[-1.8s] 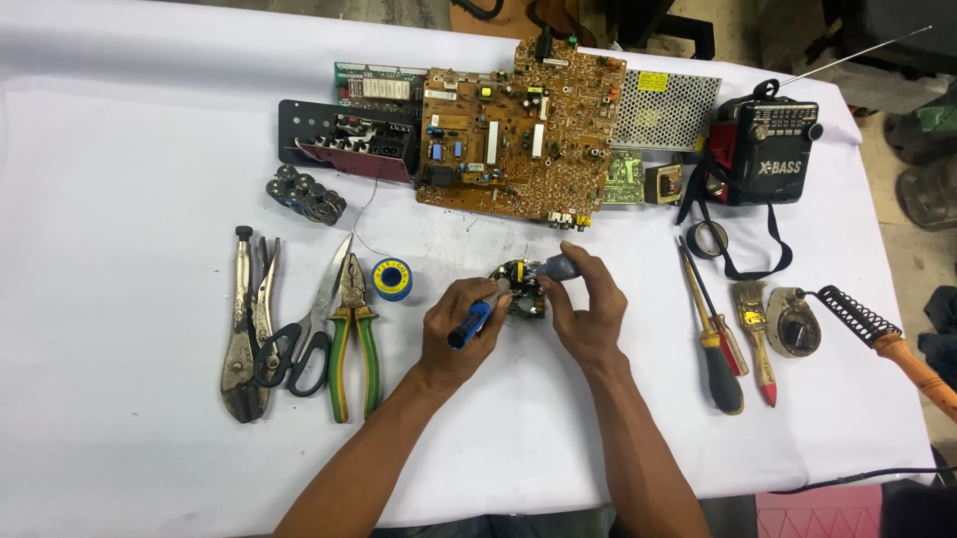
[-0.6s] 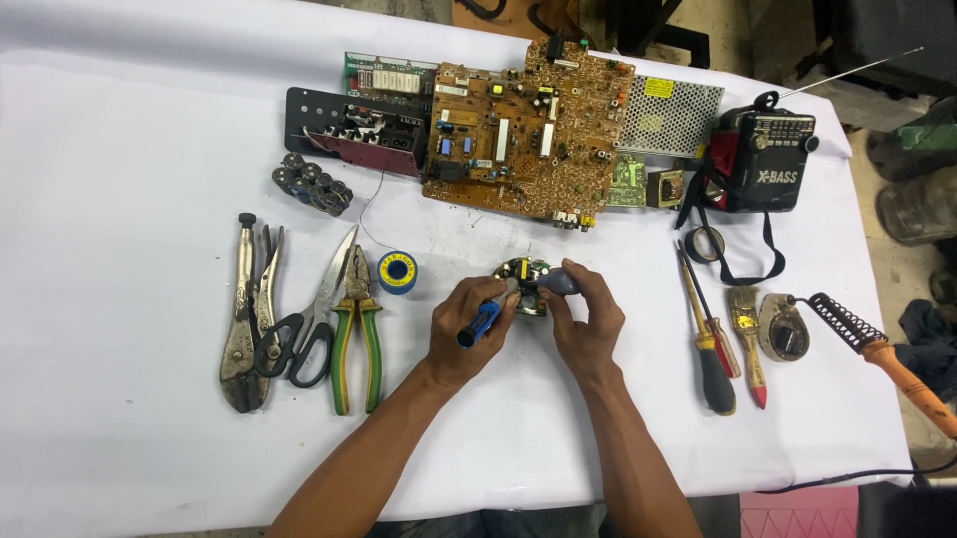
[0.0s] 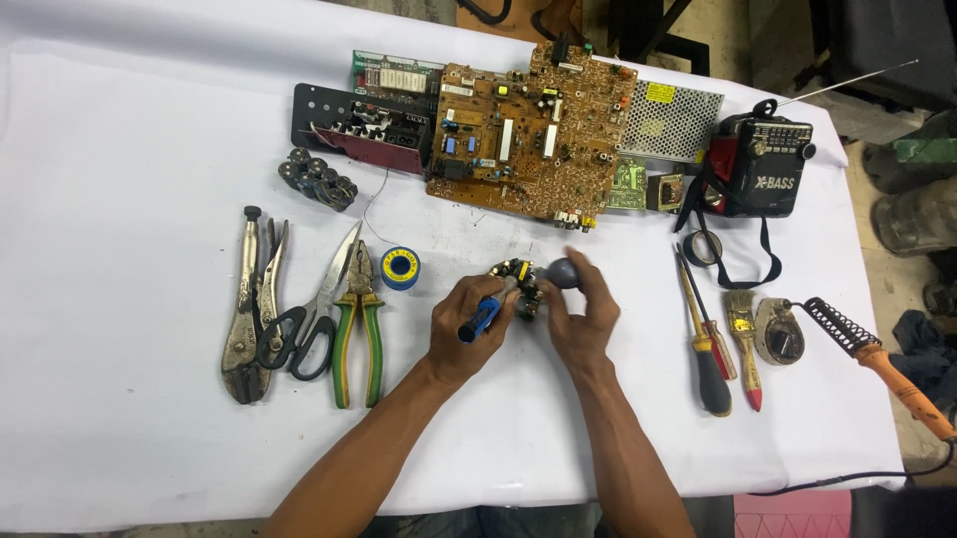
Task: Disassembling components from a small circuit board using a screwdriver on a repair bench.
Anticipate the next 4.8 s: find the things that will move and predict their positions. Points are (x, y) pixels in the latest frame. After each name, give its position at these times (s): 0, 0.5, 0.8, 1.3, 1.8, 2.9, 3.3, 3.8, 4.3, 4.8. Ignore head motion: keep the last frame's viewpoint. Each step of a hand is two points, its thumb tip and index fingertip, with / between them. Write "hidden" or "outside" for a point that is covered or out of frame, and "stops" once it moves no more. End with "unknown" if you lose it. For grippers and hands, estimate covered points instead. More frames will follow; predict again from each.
gray-handled screwdriver: (561, 273) (533, 278) (535, 274) (539, 270) (539, 267) (558, 269) (547, 283) (545, 285) (541, 283) (536, 280)
small green circuit board: (517, 287) (514, 288) (518, 283) (520, 274) (519, 273) (526, 274) (525, 269) stops
right hand: (543, 279)/(568, 249) (527, 283)/(536, 261) (530, 278)/(536, 256) (533, 276)/(545, 251) (533, 273)/(549, 247) (550, 276)/(569, 251) (535, 291)/(553, 265) (537, 290)/(556, 272) (534, 289)/(552, 268) (528, 287)/(542, 262)

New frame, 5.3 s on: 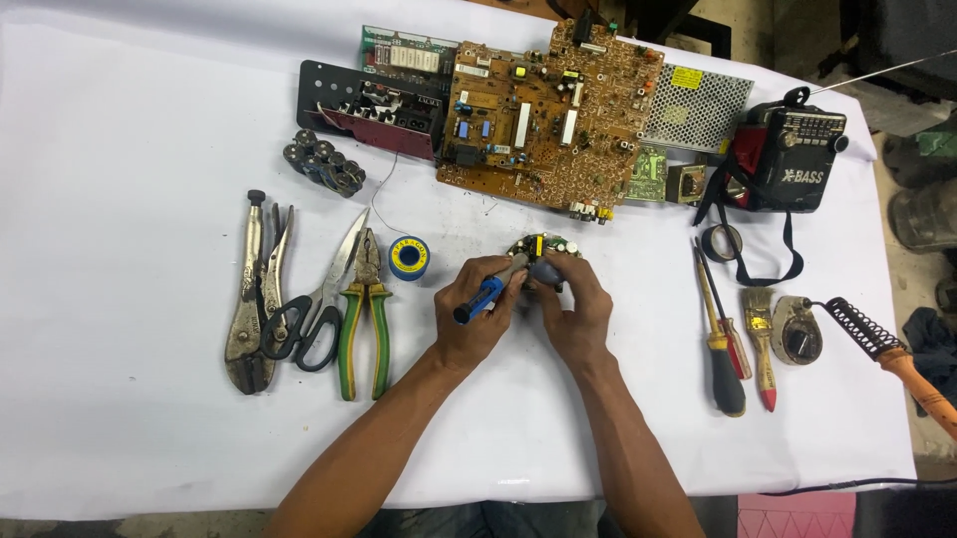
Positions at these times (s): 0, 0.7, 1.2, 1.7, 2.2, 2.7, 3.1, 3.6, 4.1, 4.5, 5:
gray-handled screwdriver: (544, 271) (562, 265) (565, 262) (562, 262) (552, 269) (533, 258) (546, 272) (577, 248) (606, 249) (602, 246) (592, 247)
left hand: (520, 272)/(507, 267) (523, 281)/(509, 278) (520, 284)/(507, 282) (517, 283)/(506, 283) (515, 281)/(503, 277) (520, 277)/(507, 273) (517, 282)/(502, 275) (526, 292)/(510, 282) (529, 270)/(517, 260) stops
right hand: (536, 278)/(551, 255) (551, 272)/(577, 242) (552, 267)/(577, 237) (549, 268)/(572, 239) (542, 275)/(560, 251) (529, 270)/(531, 238) (536, 277)/(546, 253) (574, 255)/(591, 229) (597, 253)/(625, 226) (594, 252)/(622, 223) (585, 252)/(608, 223)

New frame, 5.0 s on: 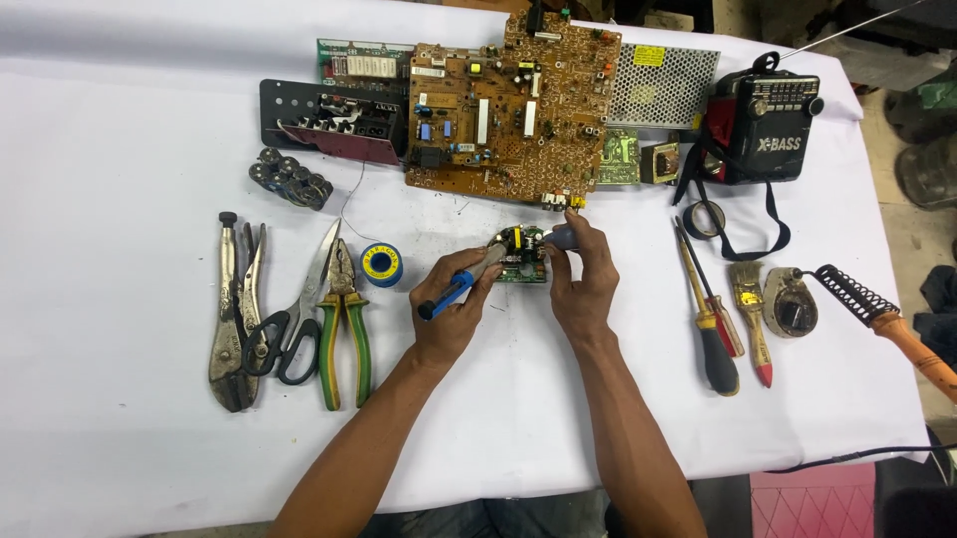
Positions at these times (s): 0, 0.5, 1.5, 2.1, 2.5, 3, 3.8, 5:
gray-handled screwdriver: (561, 238) (560, 230) (568, 234) (565, 239) (582, 244) (563, 242) (560, 249) (573, 245)
right hand: (555, 244)/(572, 213) (551, 238)/(567, 198) (560, 242)/(581, 206) (558, 244)/(576, 211) (572, 247)/(600, 217) (556, 248)/(565, 220) (550, 256)/(568, 227) (564, 248)/(593, 221)

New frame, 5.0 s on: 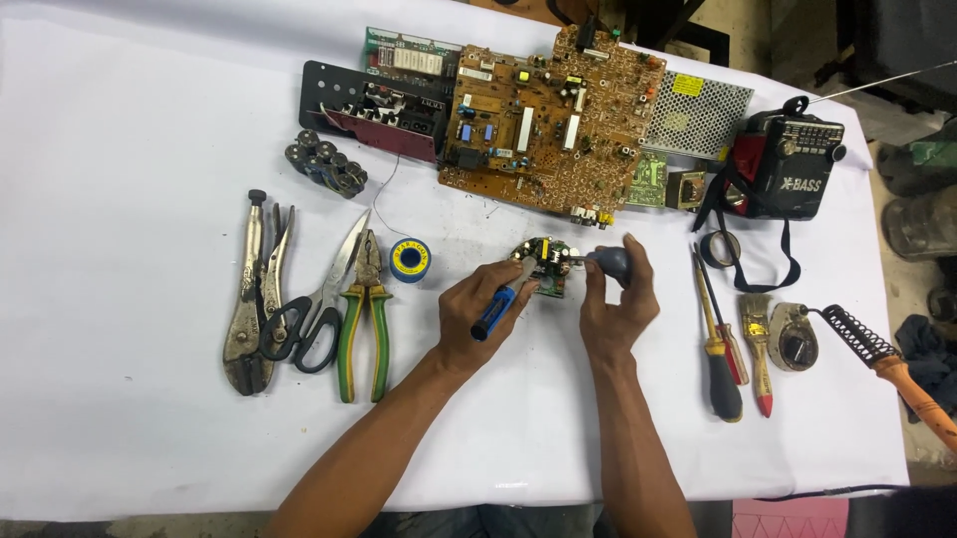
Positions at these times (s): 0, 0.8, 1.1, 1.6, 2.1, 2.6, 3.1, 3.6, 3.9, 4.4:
gray-handled screwdriver: (606, 260) (592, 245) (587, 248) (585, 246) (581, 246) (585, 253) (595, 235) (573, 223) (582, 224) (572, 224)
right hand: (595, 262)/(630, 238) (581, 248)/(617, 219) (576, 253)/(611, 224) (573, 251)/(608, 220) (565, 252)/(594, 220) (575, 254)/(600, 235) (584, 240)/(618, 213) (562, 230)/(585, 198) (573, 230)/(597, 201) (561, 235)/(585, 201)

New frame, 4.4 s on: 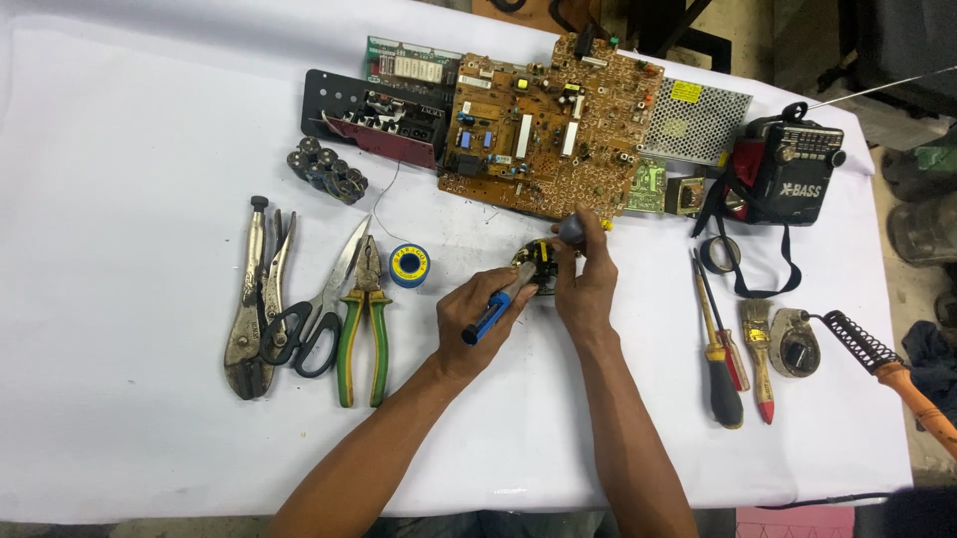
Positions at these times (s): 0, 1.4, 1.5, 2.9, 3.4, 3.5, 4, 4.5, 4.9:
gray-handled screwdriver: (570, 230) (586, 231) (581, 231) (588, 237) (613, 242) (599, 259) (581, 282) (578, 269) (581, 258)
right hand: (559, 240)/(582, 207) (580, 238)/(610, 208) (571, 239)/(596, 210) (573, 244)/(600, 213) (594, 248)/(629, 219) (586, 265)/(619, 234) (564, 282)/(589, 264) (572, 275)/(597, 249) (574, 263)/(596, 236)

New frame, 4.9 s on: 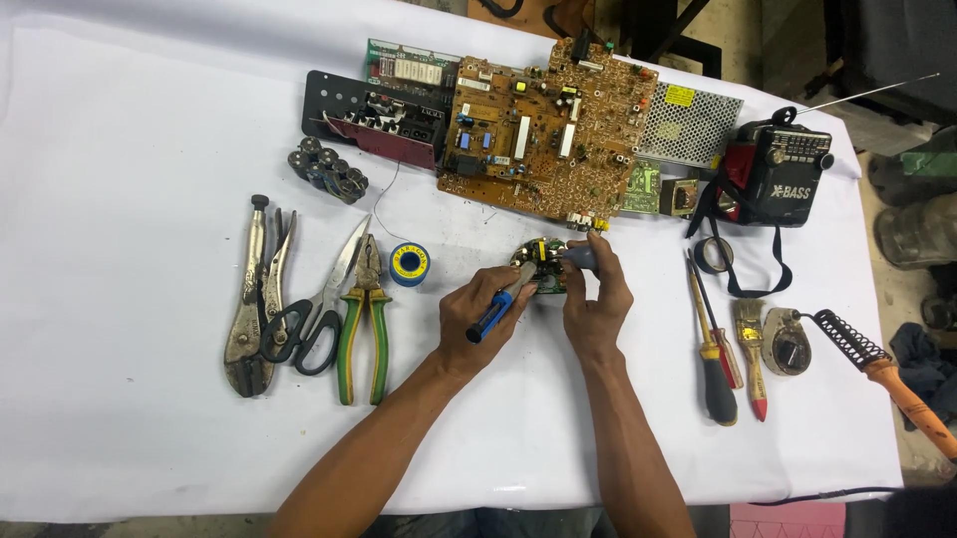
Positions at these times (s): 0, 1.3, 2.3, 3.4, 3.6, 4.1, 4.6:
gray-handled screwdriver: (579, 257) (583, 254) (582, 256) (591, 251) (600, 258) (589, 255) (588, 243)
right hand: (571, 263)/(593, 235) (570, 260)/(600, 232) (569, 263)/(599, 233) (578, 258)/(614, 227) (582, 263)/(618, 232) (575, 257)/(606, 232) (573, 247)/(603, 219)

